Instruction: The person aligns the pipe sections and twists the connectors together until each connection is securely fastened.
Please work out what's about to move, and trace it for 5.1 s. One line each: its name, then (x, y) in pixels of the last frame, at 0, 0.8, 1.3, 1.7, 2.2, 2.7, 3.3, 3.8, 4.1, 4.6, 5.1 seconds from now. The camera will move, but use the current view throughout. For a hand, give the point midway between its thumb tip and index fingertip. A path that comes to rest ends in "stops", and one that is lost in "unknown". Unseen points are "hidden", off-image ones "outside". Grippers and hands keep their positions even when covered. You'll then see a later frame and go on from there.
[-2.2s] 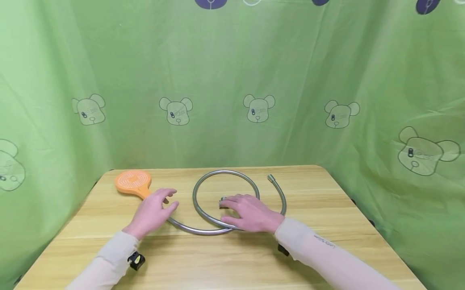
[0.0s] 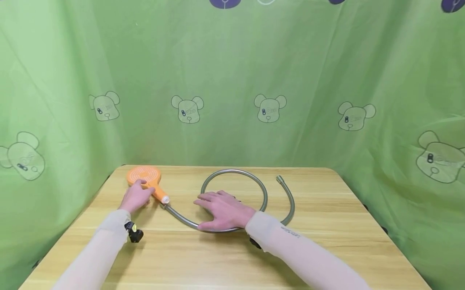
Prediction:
right hand: (208, 213) (201, 215) (195, 216) (194, 217) unknown

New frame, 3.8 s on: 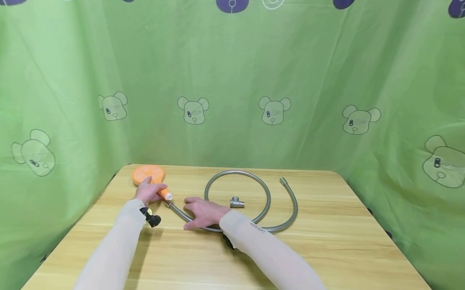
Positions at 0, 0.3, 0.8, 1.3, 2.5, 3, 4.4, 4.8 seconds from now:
orange shower head: (150, 178) (151, 178) (151, 178) (151, 177) (143, 173) (145, 174) (141, 171) (140, 170)

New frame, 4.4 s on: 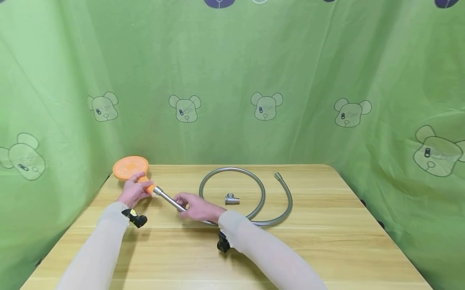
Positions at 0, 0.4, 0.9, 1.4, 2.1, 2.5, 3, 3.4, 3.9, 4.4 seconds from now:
orange shower head: (134, 172) (133, 170) (132, 169) (132, 168) (129, 164) (127, 163) (125, 161) (126, 160) (126, 156) (127, 152)
left hand: (162, 177) (161, 177) (161, 175) (161, 174) (159, 171) (157, 169) (156, 167) (156, 166) (158, 164) (159, 160)
right hand: (188, 209) (183, 201) (183, 197) (182, 196) (178, 194) (178, 192) (177, 192) (176, 191) stops

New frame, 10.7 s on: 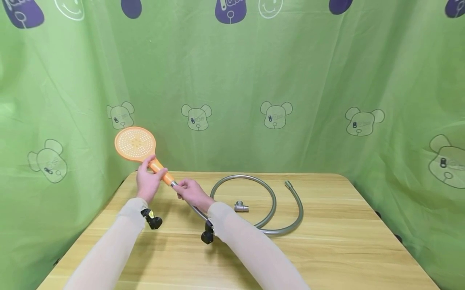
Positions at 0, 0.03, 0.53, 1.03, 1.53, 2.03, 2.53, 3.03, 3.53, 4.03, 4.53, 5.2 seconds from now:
left hand: (174, 161) (174, 161) (173, 161) (174, 161) (174, 161) (175, 161) (174, 161) (176, 162) (176, 163) (176, 163) (177, 164) (179, 170)

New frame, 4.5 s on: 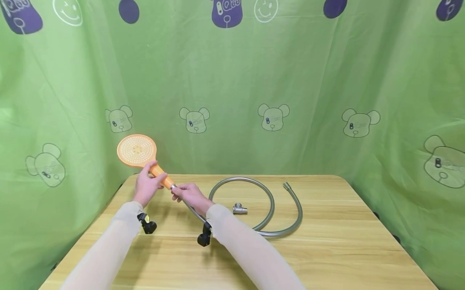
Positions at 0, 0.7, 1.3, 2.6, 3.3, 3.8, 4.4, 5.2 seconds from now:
orange shower head: (141, 156) (144, 157) (147, 158) (145, 167) (147, 173) (147, 179) (146, 186) (145, 187)
left hand: (175, 167) (177, 172) (178, 173) (176, 181) (176, 184) (175, 189) stops
right hand: (183, 192) (185, 190) (185, 192) (216, 186) (230, 188) (241, 187) unknown

